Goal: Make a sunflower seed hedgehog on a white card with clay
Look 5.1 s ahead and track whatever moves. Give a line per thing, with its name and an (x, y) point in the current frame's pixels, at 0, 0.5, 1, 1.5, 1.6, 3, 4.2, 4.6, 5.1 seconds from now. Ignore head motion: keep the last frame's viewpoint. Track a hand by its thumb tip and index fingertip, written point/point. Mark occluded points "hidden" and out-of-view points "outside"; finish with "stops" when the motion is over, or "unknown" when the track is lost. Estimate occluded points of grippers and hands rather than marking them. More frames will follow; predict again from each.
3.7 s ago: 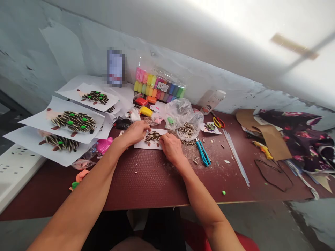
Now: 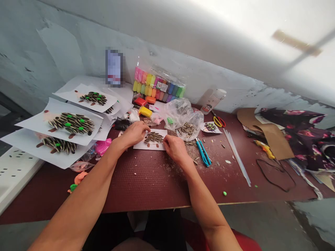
striped sunflower seed: hidden hidden hidden hidden (180, 133) (169, 139) (154, 141) stops
right hand: (164, 141)/(163, 144) (163, 141)/(163, 144) (163, 142)/(162, 144) (181, 133)/(179, 135) (182, 133)/(180, 134) (170, 139)/(168, 139) (155, 141)/(154, 143) stops

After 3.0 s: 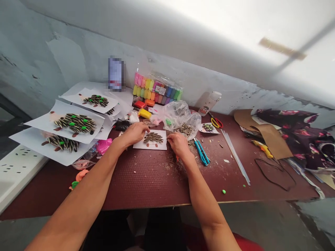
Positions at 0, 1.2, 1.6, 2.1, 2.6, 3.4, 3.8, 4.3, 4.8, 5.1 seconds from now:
striped sunflower seed: (167, 139) (153, 140) (152, 140) (152, 139) hidden hidden hidden hidden hidden hidden
striped sunflower seed: hidden hidden hidden hidden hidden (176, 132) (178, 130) (156, 142) (152, 142) (152, 142)
right hand: (169, 139)/(166, 140) (154, 140)/(154, 142) (153, 140)/(153, 142) (153, 140)/(153, 143) (165, 135)/(164, 137) (178, 133)/(175, 132) (179, 131)/(177, 131) (157, 142)/(156, 144) (153, 142)/(153, 144) (152, 142)/(152, 144)

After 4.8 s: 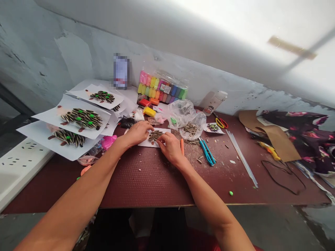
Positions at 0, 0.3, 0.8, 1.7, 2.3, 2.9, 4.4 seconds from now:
striped sunflower seed: hidden hidden hidden hidden hidden (183, 131) (172, 138)
right hand: (158, 140)/(157, 142) (157, 140)/(157, 142) (157, 140)/(157, 142) (187, 132)/(185, 131) (185, 132)/(182, 131) (186, 131)/(181, 130) (175, 137)/(173, 138)

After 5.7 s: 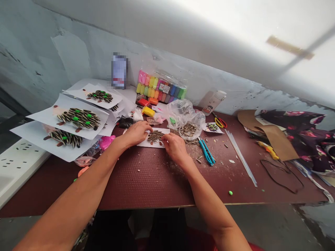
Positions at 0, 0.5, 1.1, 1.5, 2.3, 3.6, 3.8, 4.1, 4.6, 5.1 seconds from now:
striped sunflower seed: hidden hidden hidden hidden (168, 133) (160, 140) (159, 139) (159, 139) hidden hidden
right hand: (163, 140)/(161, 141) (162, 140)/(161, 141) (163, 139)/(162, 140) (186, 133)/(183, 134) (172, 134)/(168, 134) (161, 140)/(161, 143) (161, 140)/(160, 143) (161, 140)/(160, 143) (183, 133)/(181, 135) (191, 132)/(188, 133)

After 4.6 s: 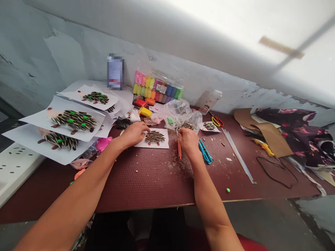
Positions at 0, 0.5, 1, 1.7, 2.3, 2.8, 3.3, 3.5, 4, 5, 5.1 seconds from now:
left hand: (143, 132)/(150, 133) (143, 132)/(150, 132) (150, 129)/(154, 123) (162, 144)/(160, 127) (163, 144)/(161, 130) stops
right hand: (181, 132)/(179, 134) (188, 131)/(186, 132) (182, 127)/(179, 130) (171, 132)/(167, 134) (167, 138)/(161, 134) stops

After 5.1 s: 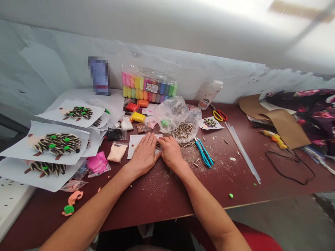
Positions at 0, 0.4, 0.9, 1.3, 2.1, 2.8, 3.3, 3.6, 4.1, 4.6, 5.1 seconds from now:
left hand: (159, 151)/(157, 137) (144, 136)/(145, 125) (134, 135)/(141, 133) (130, 141)/(142, 133) stops
right hand: (161, 145)/(156, 141) (163, 144)/(156, 140) (151, 145)/(148, 141) (139, 160)/(140, 141) (135, 160)/(141, 141) (134, 169)/(139, 146) (135, 168)/(140, 145) unknown

